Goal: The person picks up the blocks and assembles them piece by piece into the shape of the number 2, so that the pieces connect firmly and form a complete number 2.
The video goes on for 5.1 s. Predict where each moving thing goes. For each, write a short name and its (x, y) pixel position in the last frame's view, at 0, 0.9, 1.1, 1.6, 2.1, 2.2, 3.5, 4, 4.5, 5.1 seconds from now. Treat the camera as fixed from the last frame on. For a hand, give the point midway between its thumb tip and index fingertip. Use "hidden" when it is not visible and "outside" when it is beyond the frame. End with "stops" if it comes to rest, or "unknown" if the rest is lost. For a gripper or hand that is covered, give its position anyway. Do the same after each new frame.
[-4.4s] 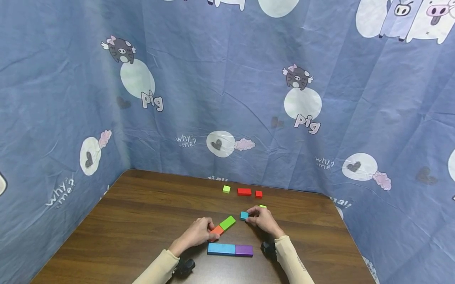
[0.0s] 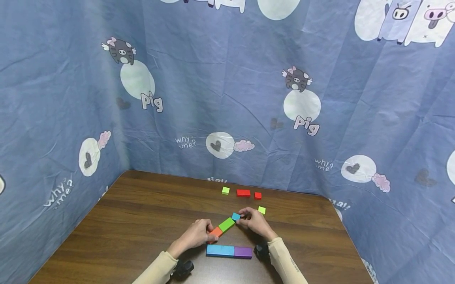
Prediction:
small lime-green cube block: (262, 210) (262, 210) (262, 210) (262, 210) (262, 210) (262, 210) (260, 210) (257, 210) (253, 210) (248, 210)
right hand: (232, 217) (242, 210) (246, 209) (253, 207) (256, 207) (256, 208) (255, 209) (252, 209) (248, 209) (243, 208)

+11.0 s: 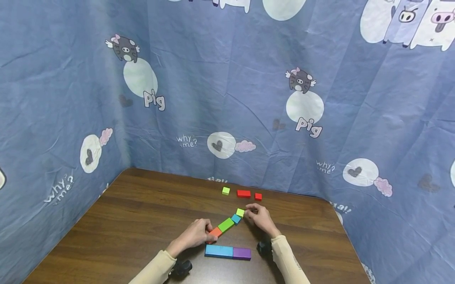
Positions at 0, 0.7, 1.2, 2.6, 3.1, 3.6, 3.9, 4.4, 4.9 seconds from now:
right hand: (239, 209) (250, 198) (255, 194) (254, 192) (252, 194) (252, 196) (251, 197) stops

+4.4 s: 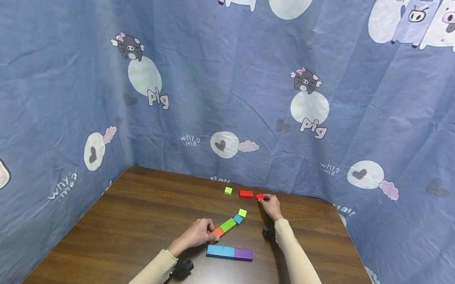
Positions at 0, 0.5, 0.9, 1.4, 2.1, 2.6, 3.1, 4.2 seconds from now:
small red cube block: (260, 197) (259, 201) (257, 202) (255, 204) (250, 204) (247, 205) (243, 206) (243, 205)
right hand: (254, 197) (254, 200) (253, 202) (251, 203) (247, 203) (243, 203) (239, 204) (239, 203)

